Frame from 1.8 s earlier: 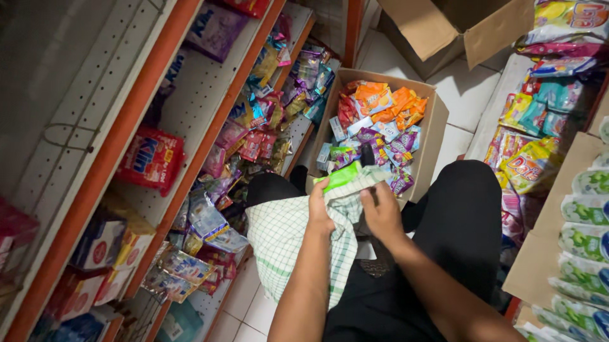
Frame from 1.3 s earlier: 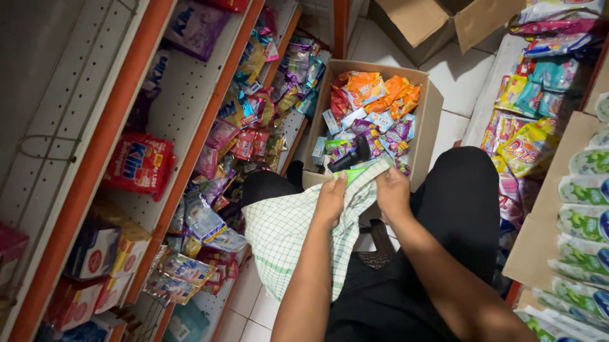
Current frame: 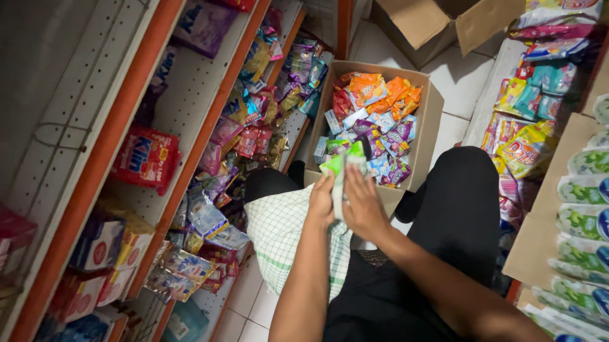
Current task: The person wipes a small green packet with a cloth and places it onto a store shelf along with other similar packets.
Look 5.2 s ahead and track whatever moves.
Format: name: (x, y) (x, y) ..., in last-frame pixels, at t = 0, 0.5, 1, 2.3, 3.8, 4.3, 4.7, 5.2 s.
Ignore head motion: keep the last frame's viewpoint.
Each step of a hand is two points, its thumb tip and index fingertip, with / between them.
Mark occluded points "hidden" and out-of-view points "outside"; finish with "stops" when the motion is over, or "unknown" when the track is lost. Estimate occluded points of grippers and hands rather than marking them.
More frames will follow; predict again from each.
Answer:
small green packet: (343, 160) (341, 161) (347, 159) (346, 173) (345, 166) (354, 175) (351, 172) (319, 181)
left hand: (331, 174)/(341, 166) (331, 172)/(343, 164) (328, 169)/(350, 167) (347, 179)/(349, 171) (340, 184)/(351, 180) (337, 175)/(356, 168) (333, 177)/(335, 173) (314, 177)/(328, 171)
right hand: (345, 201)/(346, 171) (343, 198)/(340, 178) (348, 199)/(346, 168) (371, 175)/(364, 172) (338, 192)/(344, 164) (373, 168)/(360, 166) (358, 182)/(357, 184) (326, 200)/(328, 173)

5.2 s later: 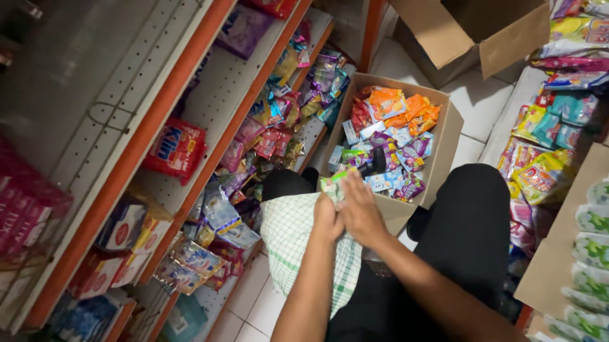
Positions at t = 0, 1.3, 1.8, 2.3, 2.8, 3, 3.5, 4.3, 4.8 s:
small green packet: (335, 184) (341, 170) (339, 185) (345, 178) (347, 177) (333, 179) (331, 171) (334, 178) (333, 179)
left hand: (331, 180)/(344, 176) (327, 182)/(338, 178) (323, 182)/(336, 179) (322, 182)/(339, 177) (320, 183)/(337, 180) (312, 179)/(331, 175) (315, 178)/(330, 175) (311, 179)/(329, 167) (336, 178)/(333, 172)
right hand: (341, 203)/(345, 177) (333, 211)/(339, 183) (354, 183)/(368, 164) (327, 203)/(331, 175) (324, 208)/(332, 178) (332, 201)/(349, 170) (321, 214)/(326, 182) (337, 201)/(356, 173) (353, 180)/(346, 183)

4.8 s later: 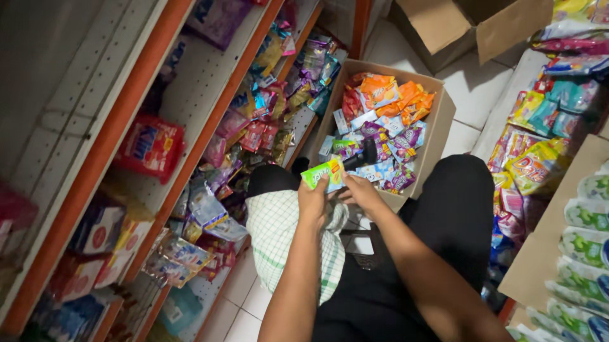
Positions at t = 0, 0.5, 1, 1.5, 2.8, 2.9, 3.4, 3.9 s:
small green packet: (324, 175) (330, 161) (336, 155) (341, 151) (321, 164) (320, 164) (315, 160) (287, 189)
black handheld barcode scanner: (368, 151) (368, 151) (370, 139) (384, 136) (353, 173) (353, 172) (391, 158) (340, 181)
left hand: (327, 174)/(323, 168) (336, 163)/(334, 156) (340, 159)/(336, 152) (339, 157)/(335, 149) (301, 166)/(313, 165) (301, 168)/(311, 165) (294, 166)/(303, 159) (260, 167)/(295, 156)
right hand: (345, 175)/(338, 178) (346, 185)/(344, 173) (360, 146)/(370, 142) (371, 142)/(391, 127) (351, 187)/(370, 164) (351, 185)/(368, 162) (381, 173)/(401, 156) (318, 158)/(313, 148)

